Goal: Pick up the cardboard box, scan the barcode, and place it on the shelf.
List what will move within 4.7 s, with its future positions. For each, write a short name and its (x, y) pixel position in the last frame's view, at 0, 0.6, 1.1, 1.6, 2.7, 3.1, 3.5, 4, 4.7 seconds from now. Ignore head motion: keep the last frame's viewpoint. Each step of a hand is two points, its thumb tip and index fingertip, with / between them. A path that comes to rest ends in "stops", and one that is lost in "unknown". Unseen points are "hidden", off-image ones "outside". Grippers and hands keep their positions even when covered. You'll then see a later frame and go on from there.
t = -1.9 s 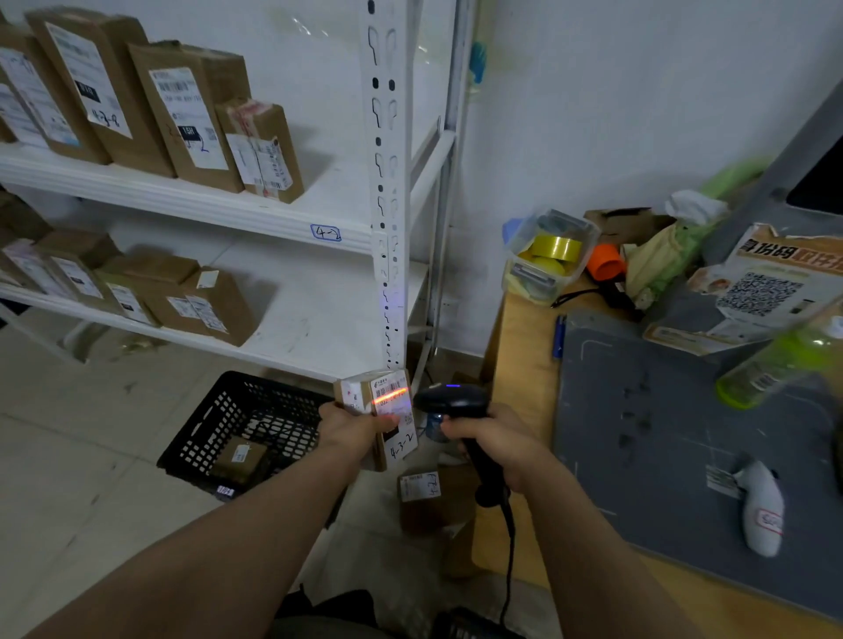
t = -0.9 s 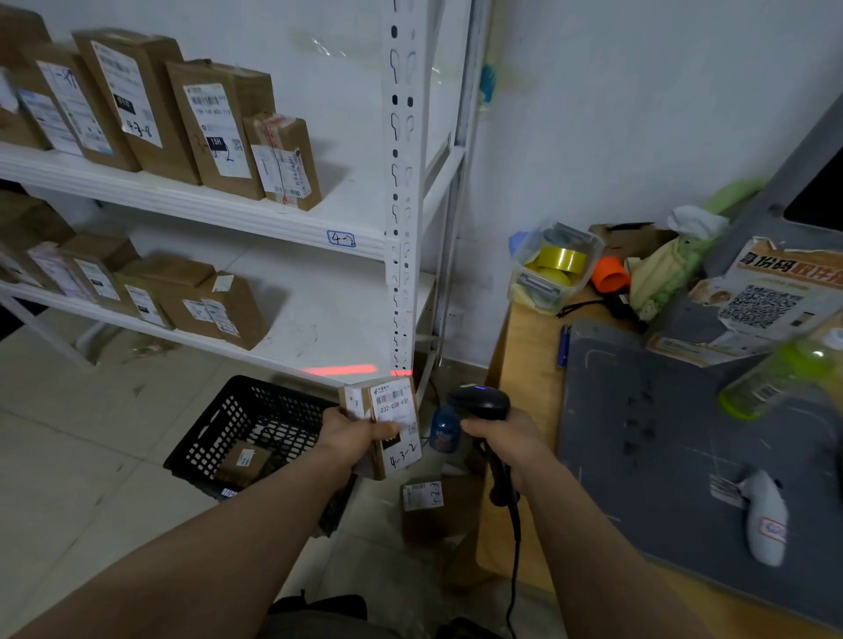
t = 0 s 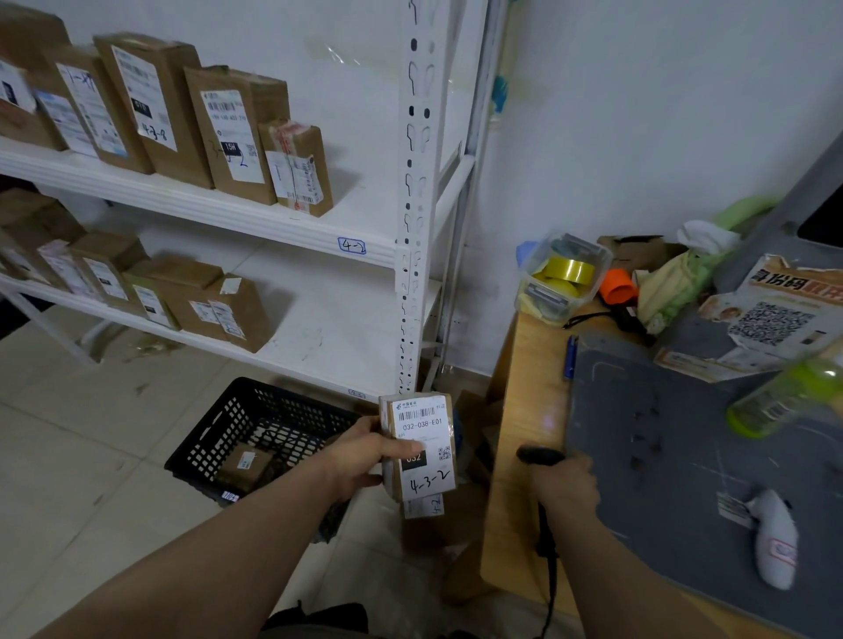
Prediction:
small cardboard box marked 4-3-2: (419, 445) (340, 359) (318, 205) (384, 207) (361, 185) (359, 147) (349, 178) stops
left hand: (425, 452)/(402, 423) (314, 365)/(315, 330) (229, 264)/(232, 228) (226, 255)/(232, 237) (222, 331)/(221, 323) (193, 388)/(193, 386) (108, 419)/(113, 415) (186, 446)/(191, 440) (260, 467)/(262, 458)
right hand: (534, 472)/(576, 465) (319, 291)/(349, 278) (256, 164)/(297, 116) (350, 186)/(370, 140) (350, 185)/(350, 126) (269, 182)/(281, 142) (191, 347)/(200, 349) (256, 429)/(275, 419) (315, 470)/(324, 432)

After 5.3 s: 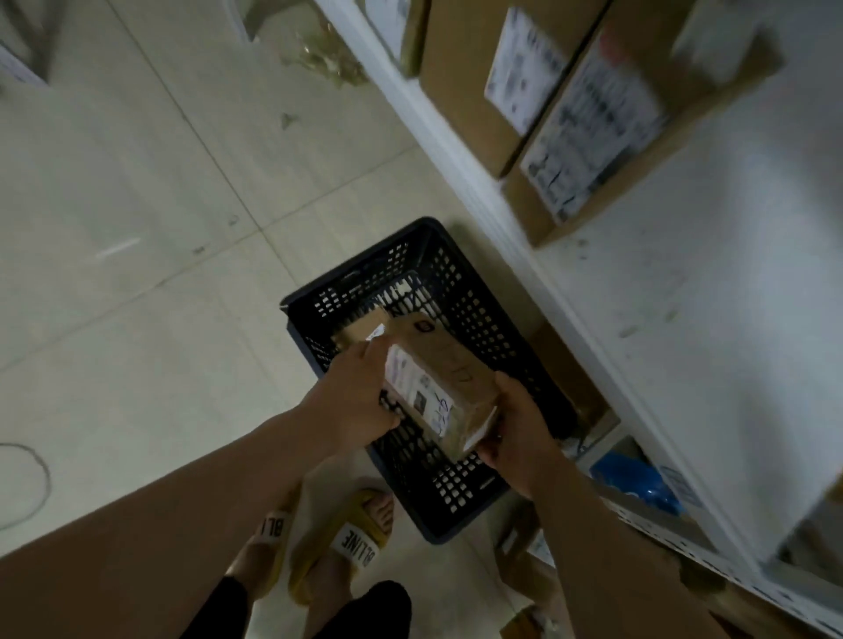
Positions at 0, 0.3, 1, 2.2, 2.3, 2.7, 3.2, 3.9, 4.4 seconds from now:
cardboard box marked 4-2-6: (439, 385) (428, 408) hidden outside outside outside outside outside outside
left hand: (401, 423)/(395, 336) (360, 473)/(404, 255) unknown
right hand: (488, 376)/(464, 388) (562, 354)/(480, 391) unknown

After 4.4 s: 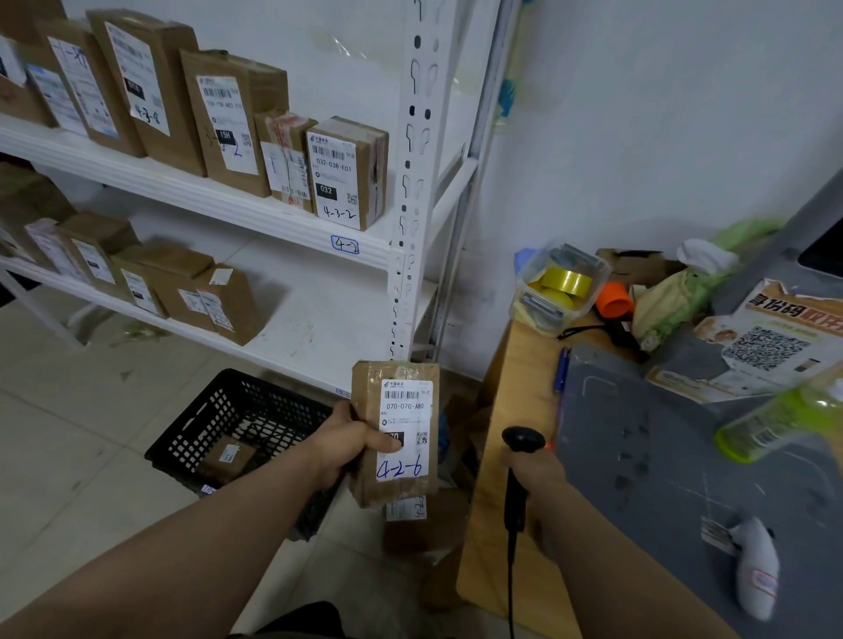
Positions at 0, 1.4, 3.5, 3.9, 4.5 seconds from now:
cardboard box marked 4-2-6: (395, 432) (363, 452) (296, 330) stops
square cardboard box with white label and small sticker: (227, 458) (227, 458) (227, 458) (228, 455) (252, 480)
black corded barcode scanner: (520, 461) (517, 534) hidden hidden hidden
left hand: (398, 455)/(373, 411) (331, 479)/(341, 416) (151, 422)/(156, 420) (186, 437)/(186, 438) (200, 447)/(203, 458)
right hand: (504, 461)/(517, 464) (375, 436)/(378, 376) (217, 394)/(210, 386) (230, 430)/(232, 435) (237, 439)/(238, 452)

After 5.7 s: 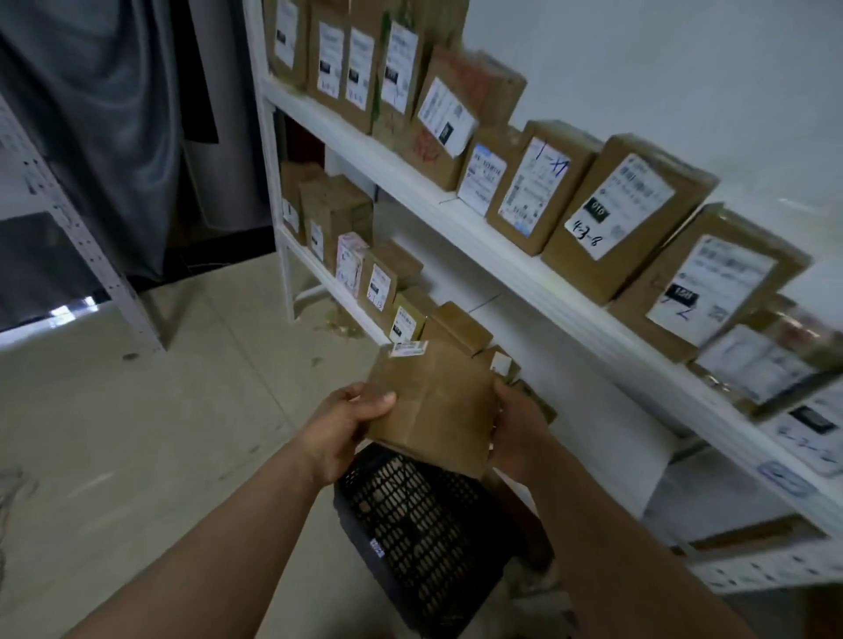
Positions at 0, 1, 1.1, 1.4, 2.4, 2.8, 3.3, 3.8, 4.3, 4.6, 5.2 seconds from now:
square cardboard box with white label and small sticker: (433, 406) (619, 527) (680, 565) (788, 637) outside (750, 605) outside outside outside outside outside
left hand: (396, 399)/(395, 397) outside/(603, 521) outside/(653, 546) outside/(793, 628) (820, 594)/(793, 632) (729, 562)/(731, 586) outside/(745, 635) outside outside outside outside/(723, 628)
right hand: (495, 372)/(480, 382) (805, 499)/(689, 485) outside/(752, 512) outside/(840, 555) outside outside outside/(830, 631) outside outside outside outside

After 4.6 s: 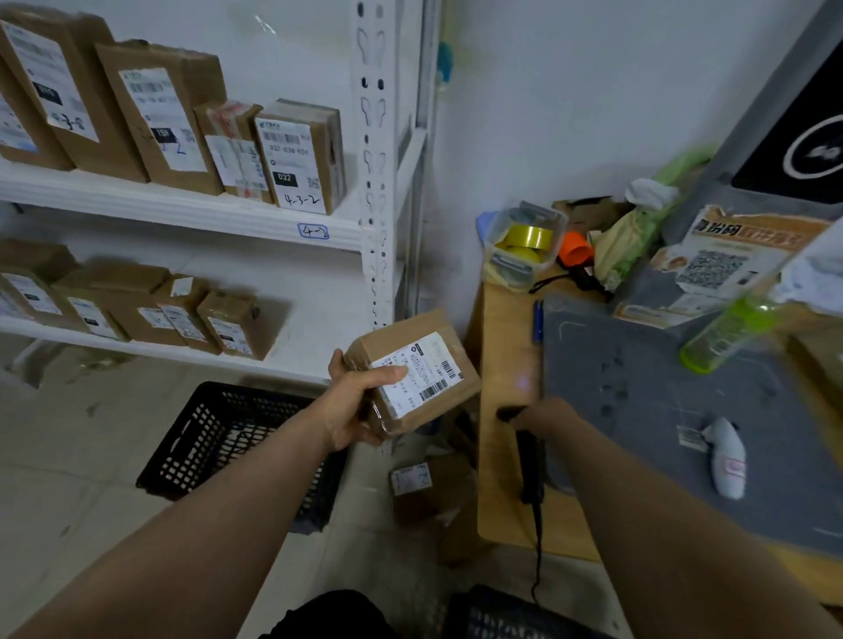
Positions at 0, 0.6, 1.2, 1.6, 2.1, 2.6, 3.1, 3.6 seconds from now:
square cardboard box with white label and small sticker: (411, 373) (376, 364) (380, 362) (377, 363) (393, 369) (430, 390) (411, 392) (318, 432)
black corded barcode scanner: (526, 439) (502, 412) (487, 401) (481, 402) (522, 406) (531, 434) (532, 444) hidden
left hand: (406, 378)/(370, 358) (391, 367)/(315, 349) (403, 367)/(316, 336) (398, 369)/(315, 339) (398, 373)/(344, 349) (414, 396)/(400, 375) (400, 395)/(378, 377) (334, 433)/(276, 350)
right hand: (509, 426)/(530, 423) (484, 431)/(478, 421) (465, 415)/(460, 402) (460, 416)/(455, 404) (501, 416)/(506, 408) (515, 438)/(524, 439) (510, 421)/(551, 390) (304, 370)/(337, 343)

